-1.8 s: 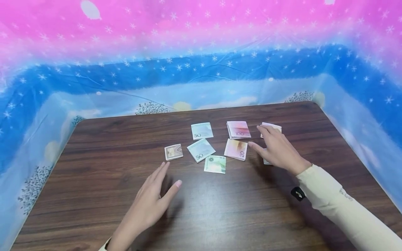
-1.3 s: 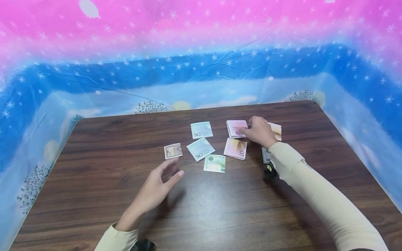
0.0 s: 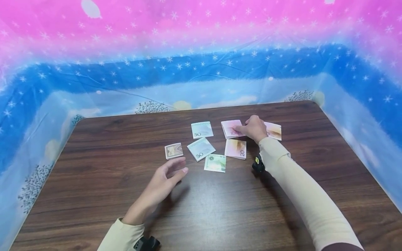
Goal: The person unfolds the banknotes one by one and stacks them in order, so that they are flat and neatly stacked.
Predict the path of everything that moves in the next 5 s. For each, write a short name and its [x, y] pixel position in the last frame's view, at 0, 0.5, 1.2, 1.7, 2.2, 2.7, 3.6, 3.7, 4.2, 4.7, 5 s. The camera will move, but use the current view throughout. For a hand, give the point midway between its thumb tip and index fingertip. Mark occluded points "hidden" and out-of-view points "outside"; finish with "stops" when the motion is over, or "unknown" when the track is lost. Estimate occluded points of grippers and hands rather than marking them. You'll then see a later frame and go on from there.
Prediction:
pink 100 banknote: [232, 129] [232, 129] [239, 124] [228, 144] [217, 166] [215, 171] [212, 176] [213, 176] [214, 177] [218, 178] [218, 179]
left hand: [184, 162] [184, 163] [185, 163] [193, 164] [199, 166] [201, 165] [207, 168] [207, 168] [199, 167] [195, 173] [194, 174]
right hand: [235, 129] [234, 129] [241, 123] [233, 143] [222, 164] [218, 170] [207, 175] [208, 175] [220, 173] [228, 171] [229, 171]

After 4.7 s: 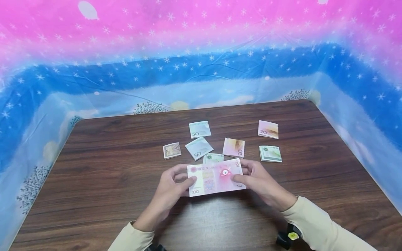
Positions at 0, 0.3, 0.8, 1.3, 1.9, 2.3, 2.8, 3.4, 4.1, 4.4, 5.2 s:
pink 100 banknote: [216, 177] [216, 178] [216, 186] [217, 191] [218, 194] stops
left hand: [193, 172] [192, 173] [192, 179] [192, 183] [191, 175] [192, 156] [196, 158] [196, 159] [190, 154] [190, 154] [193, 150]
right hand: [225, 169] [226, 170] [229, 177] [230, 181] [229, 173] [217, 151] [206, 144] [205, 141] [210, 137] [210, 142] [205, 151]

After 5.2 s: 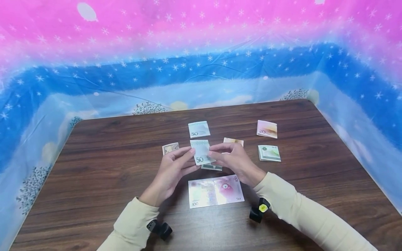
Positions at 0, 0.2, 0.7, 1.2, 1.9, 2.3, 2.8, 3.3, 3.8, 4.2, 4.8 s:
pale green 50 banknote: [202, 152] [202, 152] [202, 149] [204, 151] [211, 156] [212, 164] [215, 182] [216, 189] stops
left hand: [192, 149] [195, 148] [199, 148] [192, 146] [188, 153] [190, 161] [195, 178] [195, 184] [194, 184] [190, 160] [194, 138]
right hand: [204, 151] [202, 150] [198, 154] [208, 151] [218, 151] [222, 155] [225, 172] [225, 179] [226, 177] [223, 164] [210, 134]

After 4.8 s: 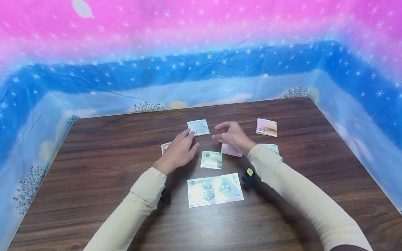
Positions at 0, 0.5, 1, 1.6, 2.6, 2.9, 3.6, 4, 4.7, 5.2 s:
pale green 50 banknote: [198, 128] [198, 128] [200, 129] [205, 130] [200, 146] [201, 148] [203, 148] [205, 151] [213, 154] [211, 159]
left hand: [193, 137] [196, 138] [197, 141] [200, 139] [189, 144] [192, 145] [199, 148] [196, 147] [189, 152] [186, 157]
right hand: [210, 133] [206, 129] [207, 128] [209, 130] [206, 147] [203, 149] [199, 154] [205, 152] [220, 149] [222, 154]

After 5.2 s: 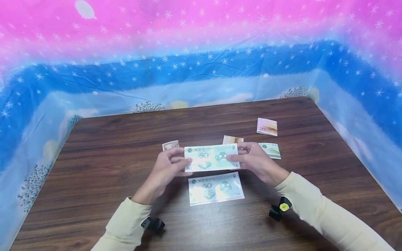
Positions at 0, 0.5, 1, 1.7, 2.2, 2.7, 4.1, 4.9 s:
pale green 50 banknote: [212, 158] [215, 178] [215, 186] [215, 190] stops
pinkish brown 20 banknote: [233, 140] [233, 140] [233, 140] [233, 140] [232, 145] [232, 145] [222, 146] [209, 153]
left hand: [187, 156] [193, 176] [192, 182] [192, 173] [188, 165] [188, 166] [200, 158] [201, 154]
right hand: [223, 153] [228, 172] [227, 180] [230, 165] [234, 142] [233, 141] [227, 144] [212, 154]

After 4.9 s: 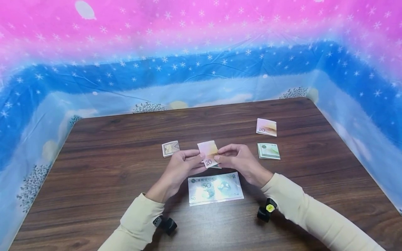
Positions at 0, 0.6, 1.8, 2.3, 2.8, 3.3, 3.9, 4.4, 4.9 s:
pinkish brown 20 banknote: [209, 153] [205, 153] [212, 154] [213, 167] [215, 183] [215, 187] stops
left hand: [201, 154] [203, 153] [188, 156] [188, 164] [192, 179] [191, 181] [188, 170] stops
right hand: [211, 154] [203, 159] [218, 152] [224, 160] [226, 176] [225, 177] [239, 154] [262, 129] [266, 126]

